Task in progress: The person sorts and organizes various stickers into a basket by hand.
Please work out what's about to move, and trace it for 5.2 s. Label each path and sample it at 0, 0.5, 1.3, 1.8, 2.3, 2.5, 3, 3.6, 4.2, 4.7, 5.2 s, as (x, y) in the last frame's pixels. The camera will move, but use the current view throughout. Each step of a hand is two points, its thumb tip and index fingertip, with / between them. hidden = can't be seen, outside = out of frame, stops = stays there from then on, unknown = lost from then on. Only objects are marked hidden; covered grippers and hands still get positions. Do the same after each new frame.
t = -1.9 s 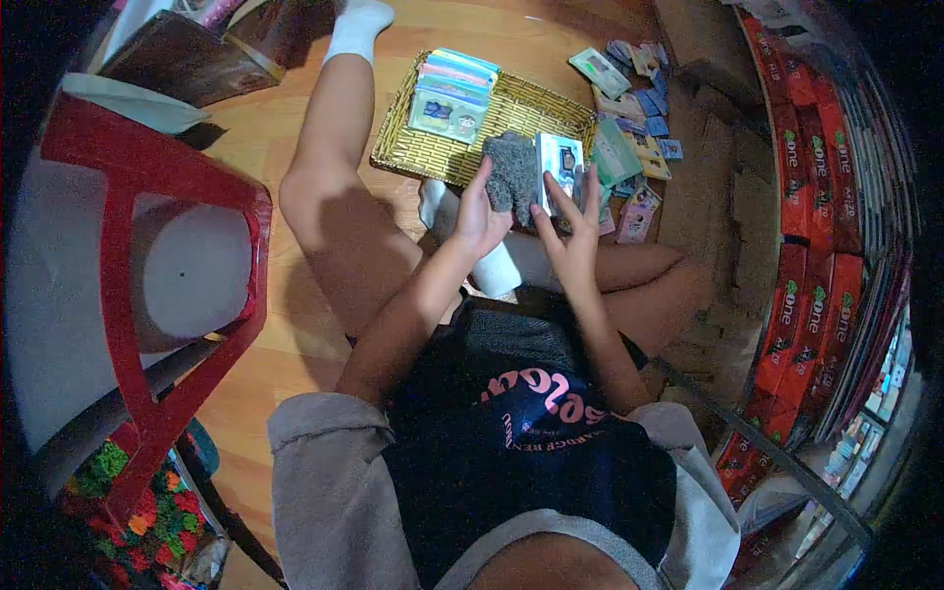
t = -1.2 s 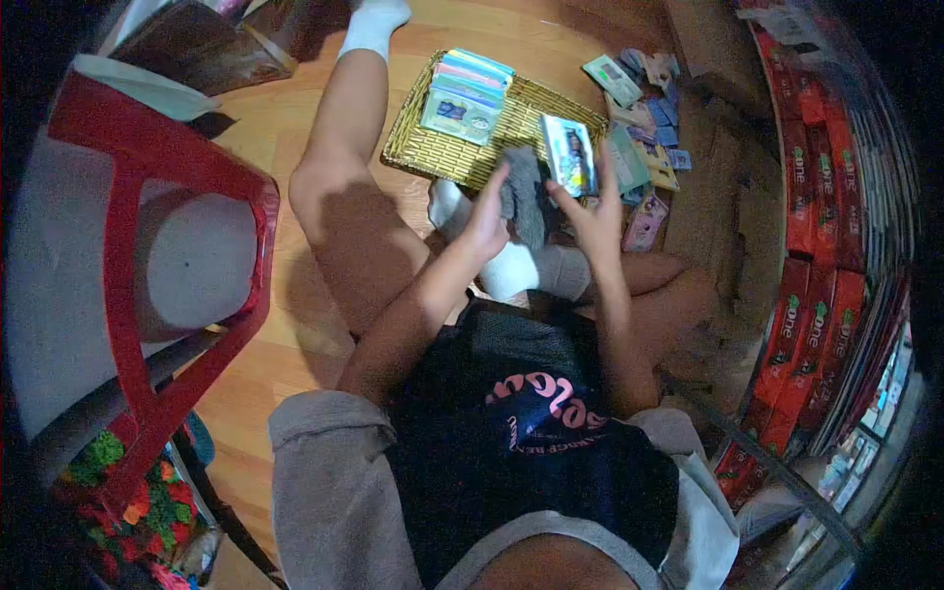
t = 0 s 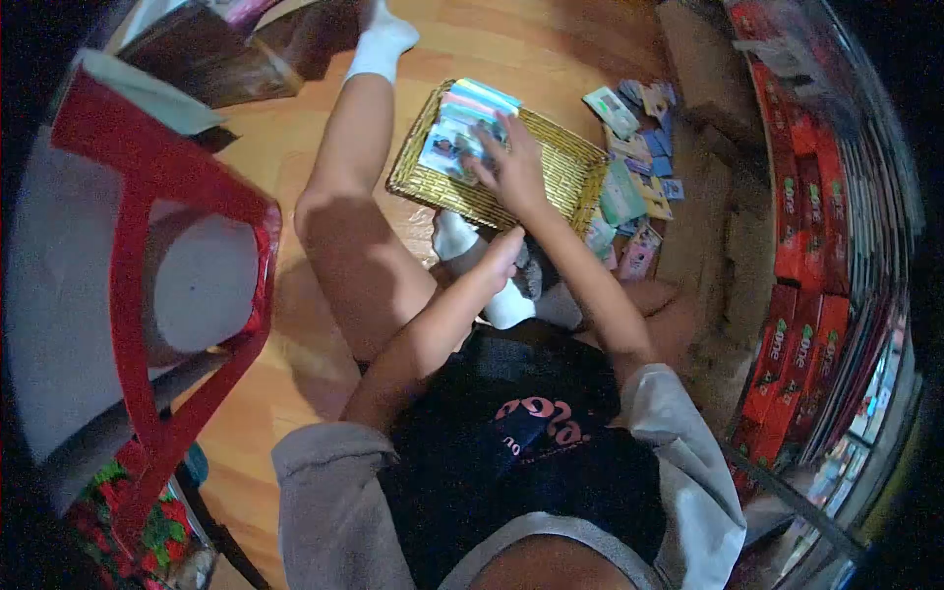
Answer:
gray fuzzy cloth: (531, 265) (542, 245) (515, 192) (523, 216) (510, 235) (509, 199) (513, 184) (511, 180) (557, 214) (520, 191) (511, 182)
blue and white sticker pack: (450, 150) (467, 159) stops
green sticker pack: (621, 192) (622, 191) (528, 235) (561, 217) (538, 222) (555, 230) (532, 232) (527, 226) (522, 214) (544, 220) (546, 220)
left hand: (523, 222)/(529, 227) (531, 213)/(541, 217) (503, 199)/(536, 198) (520, 204)/(543, 204) (506, 199)/(537, 197) (486, 184)/(516, 174) (488, 187)/(521, 178) (482, 182)/(519, 175) (491, 191)/(525, 187) (512, 196)/(539, 194) (506, 192)/(529, 190)
right hand: (476, 165)/(471, 133) (628, 210)/(649, 200) (526, 292)/(531, 261) (531, 250)/(584, 206) (520, 266)/(568, 202) (538, 274)/(582, 208) (533, 282)/(561, 212) (527, 280)/(543, 213) (527, 271)/(540, 209) (542, 273)/(561, 212) (593, 248)/(597, 234)

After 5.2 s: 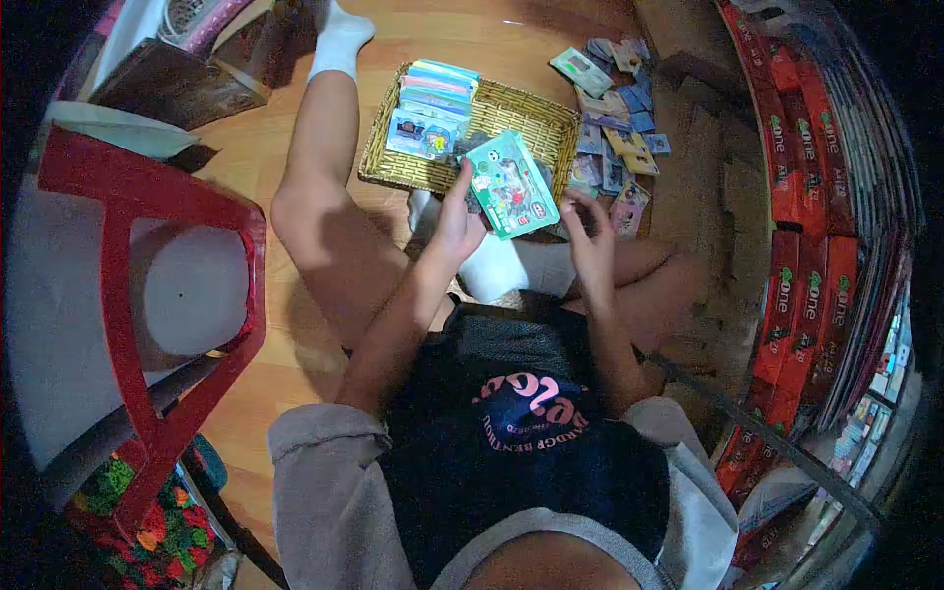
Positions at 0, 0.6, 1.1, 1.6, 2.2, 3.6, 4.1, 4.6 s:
gray fuzzy cloth: (469, 150) (488, 161) (490, 179) (484, 209) (484, 184) (500, 216) (499, 219) hidden
green sticker pack: (510, 184) (512, 201) (520, 190) (504, 181) (508, 187) (519, 148) (408, 144) (408, 140)
left hand: (464, 160)/(491, 157) (479, 167)/(495, 168) (468, 163)/(496, 162) (468, 167)/(504, 168) (469, 167)/(499, 163) (469, 174)/(485, 175) (467, 182)/(481, 185) (465, 179)/(475, 179)
right hand: (564, 206)/(569, 193) (532, 215)/(521, 196) (535, 221)/(535, 179) (494, 227)/(512, 177) (498, 231)/(518, 185) (537, 154)/(528, 150) (422, 145)/(428, 133) (422, 149)/(434, 129)

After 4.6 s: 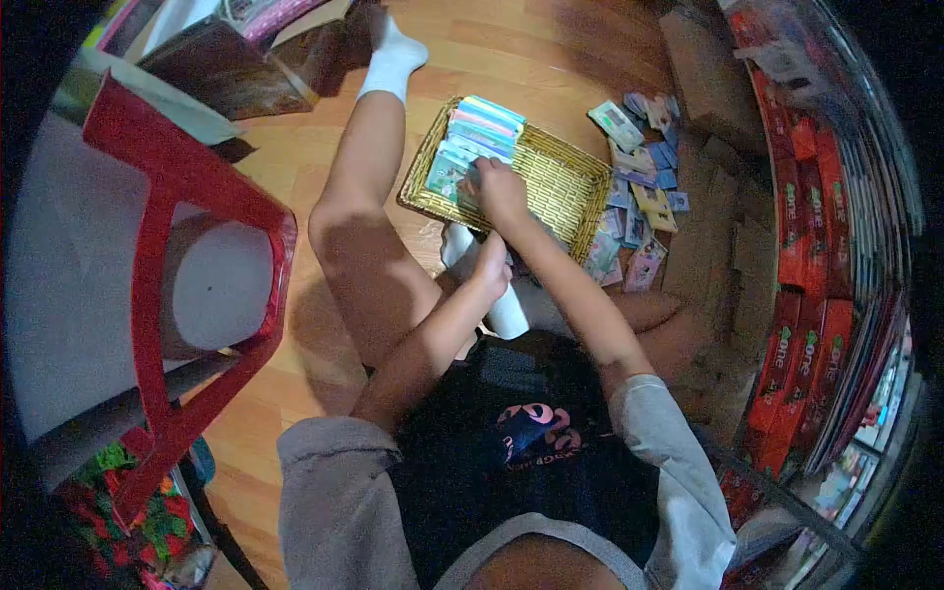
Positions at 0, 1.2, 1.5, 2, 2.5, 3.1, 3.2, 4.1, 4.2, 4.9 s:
gray fuzzy cloth: hidden (536, 237) (550, 219) (530, 200) (514, 217) (513, 213) (511, 204) (516, 213) (531, 223) (544, 196)
yellow sticker pack: (655, 206) (634, 211) (535, 240) (538, 239) (560, 221) (562, 225) (547, 238) (582, 247) (582, 250) (549, 230)
left hand: (504, 220)/(510, 220) (507, 213)/(524, 210) (505, 214)/(530, 213) (500, 203)/(532, 205) (494, 203)/(519, 195) (490, 198)/(513, 192) (484, 196)/(510, 189) (486, 200)/(495, 192) (505, 206)/(510, 201) (511, 209)/(535, 208)
right hand: (466, 184)/(478, 167) (644, 234)/(643, 221) (541, 285)/(562, 240) (542, 287)/(567, 242) (556, 265)/(600, 218) (558, 267)/(597, 222) (550, 285)/(586, 235) (581, 283)/(616, 232) (577, 283)/(615, 226) (540, 269)/(589, 190)

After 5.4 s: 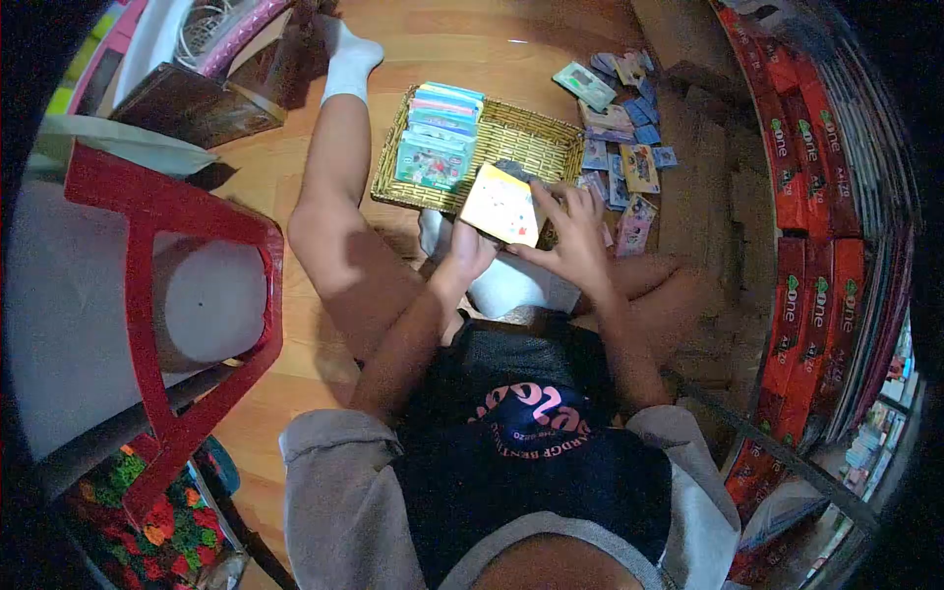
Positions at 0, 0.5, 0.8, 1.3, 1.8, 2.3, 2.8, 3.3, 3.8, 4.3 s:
gray fuzzy cloth: (515, 176) (474, 179) (498, 234) (529, 188) (522, 242) (516, 244) (506, 247) (522, 228) stops
yellow sticker pack: (501, 205) (515, 205) (514, 197) (499, 205) (468, 151) (420, 165) (420, 172) stops
green sticker pack: (588, 221) (588, 221) (588, 221) (588, 221) (588, 221) (588, 221) (588, 221) (588, 221) (585, 235) (635, 197)
left hand: (474, 190)/(502, 182) (459, 181)/(482, 171) (483, 197)/(505, 191) (490, 198)/(509, 194) (496, 204)/(509, 204) (494, 201)/(500, 207) (488, 204)/(499, 210) (494, 201)/(502, 205) (491, 200)/(503, 199) (486, 201)/(498, 199)
right hand: (519, 248)/(539, 183) (526, 249)/(556, 193) (519, 243)/(553, 186) (511, 248)/(544, 190) (508, 145)/(475, 157) (440, 149)/(442, 170) (434, 167)/(441, 166) (589, 167)/(595, 165) (580, 214)/(600, 208) (626, 191)/(635, 186)

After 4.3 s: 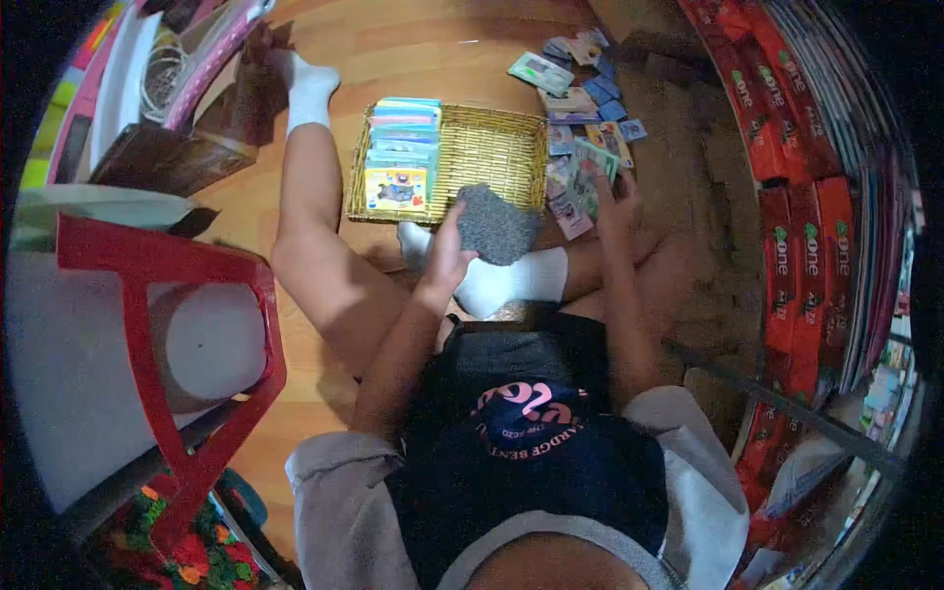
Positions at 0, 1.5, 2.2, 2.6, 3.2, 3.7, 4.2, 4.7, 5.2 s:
gray fuzzy cloth: (496, 226) (474, 196) (456, 196) (459, 191) (459, 188) (457, 195) (494, 256) (503, 210) (501, 208)
green sticker pack: (593, 174) (486, 177) (499, 207) (493, 211) (484, 204) (512, 195) (393, 179) (376, 197) (369, 200)
left hand: (455, 205)/(469, 201) (450, 192)/(468, 182) (443, 194)/(464, 183) (444, 193)/(470, 182) (444, 194)/(471, 181) (423, 188)/(444, 179) (481, 207)/(479, 201) (469, 204)/(474, 204) (463, 204)/(470, 205)
right hand: (592, 170)/(601, 164) (490, 198)/(503, 165) (511, 204)/(522, 183) (504, 206)/(516, 179) (474, 233)/(509, 179) (503, 211)/(527, 180) (409, 201)/(400, 148) (386, 198)/(371, 172) (385, 198)/(364, 177)

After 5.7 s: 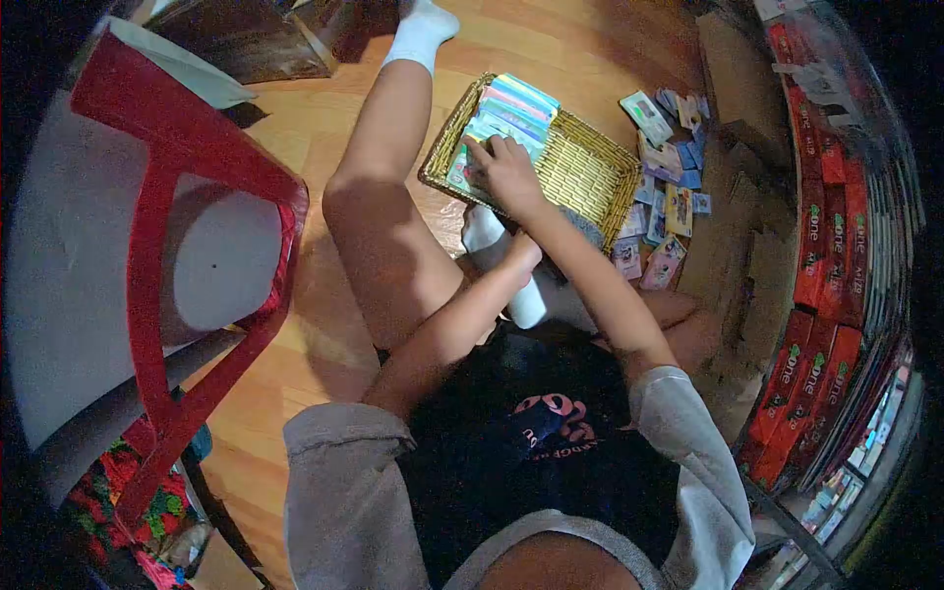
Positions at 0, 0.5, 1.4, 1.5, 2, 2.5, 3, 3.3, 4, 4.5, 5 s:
gray fuzzy cloth: (581, 233) (585, 239) (591, 247) (592, 249) (592, 246) (589, 244) (589, 243) (592, 242) (591, 235) (566, 246) (563, 245)
left hand: (550, 217)/(550, 214) (560, 232)/(560, 215) (524, 151)/(519, 146) (533, 170)/(526, 165) (554, 218)/(547, 216) (557, 235)/(551, 233) (560, 230)/(555, 229) (554, 222)/(553, 230) (553, 219)/(548, 224) (560, 223)/(557, 224) (545, 222)/(550, 219)
right hand: (477, 169)/(467, 139) (500, 180)/(499, 158) (510, 177)/(529, 197) (511, 170)/(530, 192) (527, 158)/(539, 183) (523, 151)/(547, 141) (520, 147)/(561, 125) (538, 125)/(570, 129) (532, 119)/(550, 111) (602, 141)/(612, 131) (637, 253)/(646, 250)

